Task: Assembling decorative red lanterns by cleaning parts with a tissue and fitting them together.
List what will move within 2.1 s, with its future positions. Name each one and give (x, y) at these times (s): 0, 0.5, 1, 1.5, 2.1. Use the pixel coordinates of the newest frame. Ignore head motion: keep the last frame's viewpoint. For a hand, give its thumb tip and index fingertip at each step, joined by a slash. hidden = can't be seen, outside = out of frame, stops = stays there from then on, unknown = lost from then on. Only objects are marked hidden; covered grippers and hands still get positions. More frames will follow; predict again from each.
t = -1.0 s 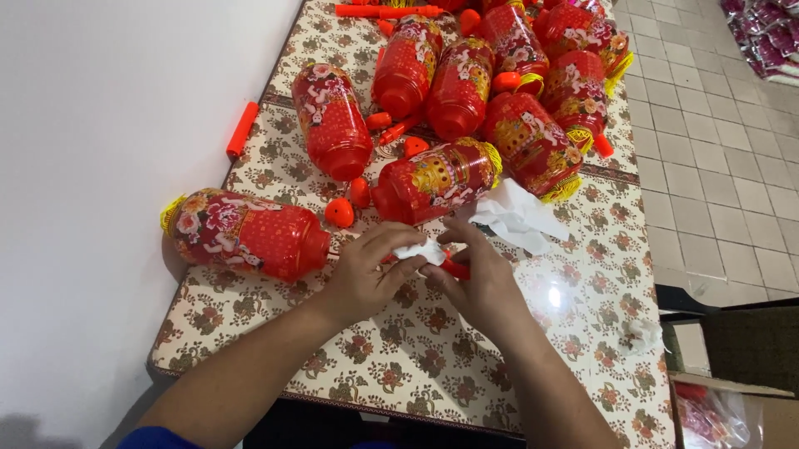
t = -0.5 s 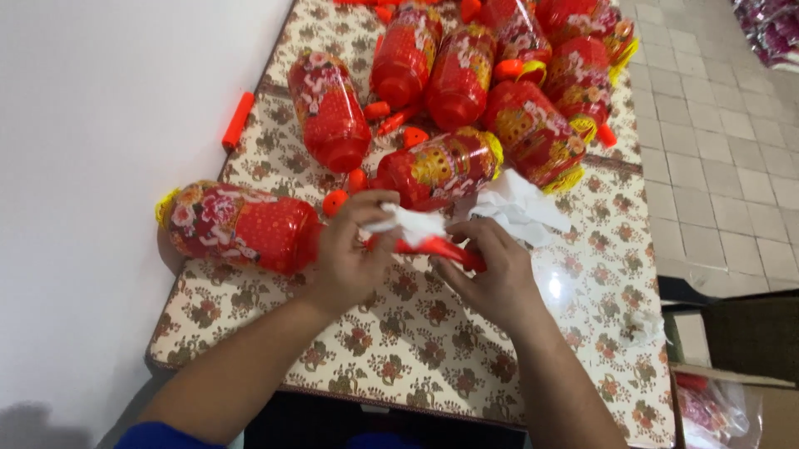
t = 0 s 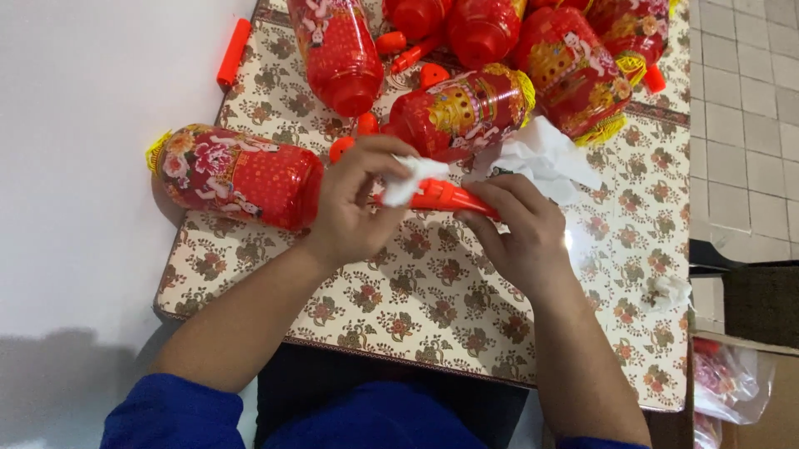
small white tissue wad: (409, 178) (419, 197) (418, 207) (423, 203) (430, 195)
left hand: (416, 187)/(410, 180) (431, 207)/(434, 189) (432, 214)/(435, 203) (431, 204)/(442, 194) (431, 209)/(438, 205)
right hand: (456, 206)/(462, 185) (458, 209)/(463, 189) (457, 211)/(456, 201) stops

